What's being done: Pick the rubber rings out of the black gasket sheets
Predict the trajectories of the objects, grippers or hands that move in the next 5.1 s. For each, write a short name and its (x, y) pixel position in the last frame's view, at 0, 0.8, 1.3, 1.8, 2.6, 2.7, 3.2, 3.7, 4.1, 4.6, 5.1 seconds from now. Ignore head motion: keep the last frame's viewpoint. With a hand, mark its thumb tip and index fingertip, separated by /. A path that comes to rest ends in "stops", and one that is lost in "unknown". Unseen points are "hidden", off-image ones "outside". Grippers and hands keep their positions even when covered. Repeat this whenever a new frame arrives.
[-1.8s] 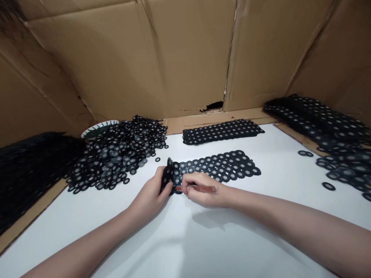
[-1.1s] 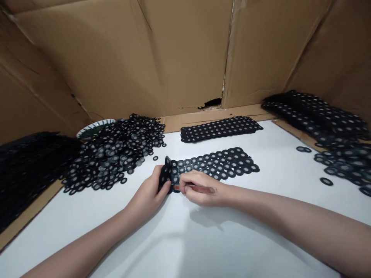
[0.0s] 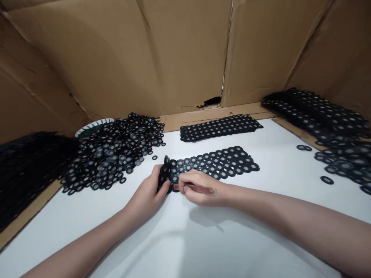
pink craft knife: (194, 188) (194, 189) (194, 189) (194, 189) (193, 189) (193, 189) (194, 181) (195, 178) (196, 177) (192, 186) (198, 170)
right hand: (189, 192)/(186, 196) (189, 192)/(186, 195) (189, 191)/(187, 195) (189, 191)/(187, 195) (188, 192)/(186, 196) (188, 192)/(186, 196) (188, 185)/(184, 190) (189, 183)/(187, 187) (189, 183)/(189, 186) (185, 187)/(182, 191) (190, 173)/(190, 176)

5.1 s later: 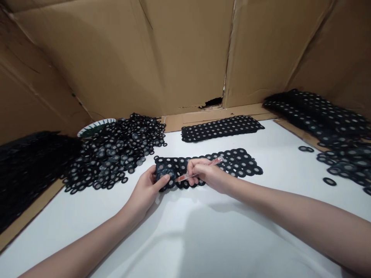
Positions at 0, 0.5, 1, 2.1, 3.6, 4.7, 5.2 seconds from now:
pink craft knife: (199, 170) (200, 168) (198, 171) (195, 179) (194, 188) (191, 185) (195, 176)
left hand: (173, 174)/(171, 170) (172, 174)/(170, 171) (169, 175)/(169, 168) (170, 175)/(168, 171) (170, 180)/(169, 178) (164, 177)/(162, 170) (164, 174)/(164, 168)
right hand: (191, 173)/(191, 176) (193, 170)/(194, 172) (191, 174)/(190, 179) (187, 182)/(184, 186) (188, 190)/(187, 194) (185, 187)/(182, 191) (185, 177)/(185, 182)

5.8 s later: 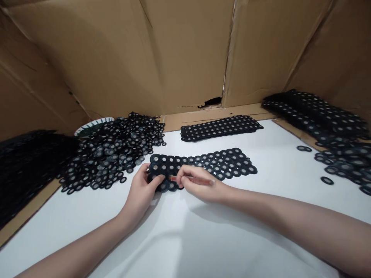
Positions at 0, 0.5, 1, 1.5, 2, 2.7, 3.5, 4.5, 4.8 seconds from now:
pink craft knife: (191, 180) (201, 170) (196, 179) (201, 168) (196, 179) (194, 184) (197, 179) (193, 181) (201, 171)
left hand: (164, 175)/(161, 168) (163, 176)/(162, 171) (163, 176)/(161, 174) (161, 173)/(158, 169) (162, 174)/(158, 170) (164, 179)/(159, 177) (163, 177)/(159, 167) (165, 182)/(163, 172) (157, 181)/(158, 174)
right hand: (183, 181)/(179, 185) (190, 172)/(190, 177) (188, 178)/(185, 183) (189, 172)/(188, 175) (187, 178)/(185, 183) (184, 184)/(181, 182) (185, 180)/(184, 178) (182, 180)/(180, 180) (189, 170)/(187, 169)

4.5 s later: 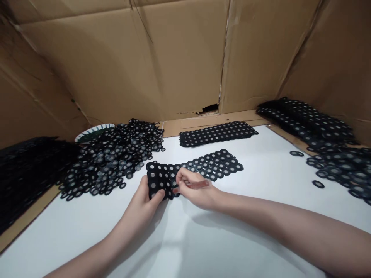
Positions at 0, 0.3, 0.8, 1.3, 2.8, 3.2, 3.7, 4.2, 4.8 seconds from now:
pink craft knife: (191, 186) (198, 177) (198, 174) (194, 183) (185, 207) (185, 205) (194, 179) (190, 181) (189, 184)
left hand: (164, 187)/(162, 177) (156, 187)/(158, 180) (157, 188)/(158, 181) (158, 189)/(161, 177) (159, 196)/(156, 185) (160, 196)/(158, 183) (158, 182)/(159, 176) (153, 183)/(156, 174) (157, 183)/(159, 173)
right hand: (181, 185)/(179, 185) (187, 175)/(186, 175) (191, 175)/(191, 171) (180, 182)/(181, 182) (172, 199)/(171, 202) (170, 196)/(170, 199) (178, 177)/(179, 179) (179, 179)/(179, 179) (177, 182)/(178, 186)

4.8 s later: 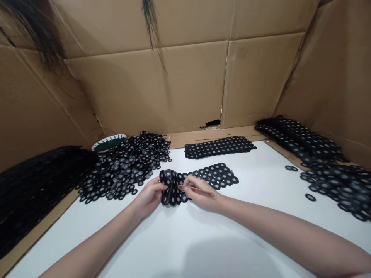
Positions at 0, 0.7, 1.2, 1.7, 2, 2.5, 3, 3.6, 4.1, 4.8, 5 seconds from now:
black rubber gasket sheet: (197, 181) (194, 179) (195, 179) (194, 180) (193, 182) (196, 182) (196, 180) (192, 179) (186, 181) (203, 191) (204, 189)
pink craft knife: (197, 191) (195, 195) (200, 194) (214, 185) (205, 189) (193, 193) (197, 195) (198, 194) (200, 187) (211, 183) (191, 178)
left hand: (169, 188)/(171, 180) (166, 189)/(169, 180) (172, 184)/(174, 181) (175, 184)/(174, 183) (172, 184)/(172, 182) (181, 192)/(180, 191) (178, 191)/(177, 192) (173, 185)/(172, 186) (158, 181)/(164, 175) (166, 186)/(170, 183) (170, 183)/(171, 182)
right hand: (186, 189)/(187, 191) (184, 193)/(189, 200) (187, 190)/(181, 186) (207, 172)/(202, 185) (198, 192)/(198, 188) (185, 201)/(185, 185) (188, 194)/(186, 188) (187, 194)/(188, 188) (192, 180)/(195, 180) (200, 180)/(206, 184) (182, 177)/(184, 183)

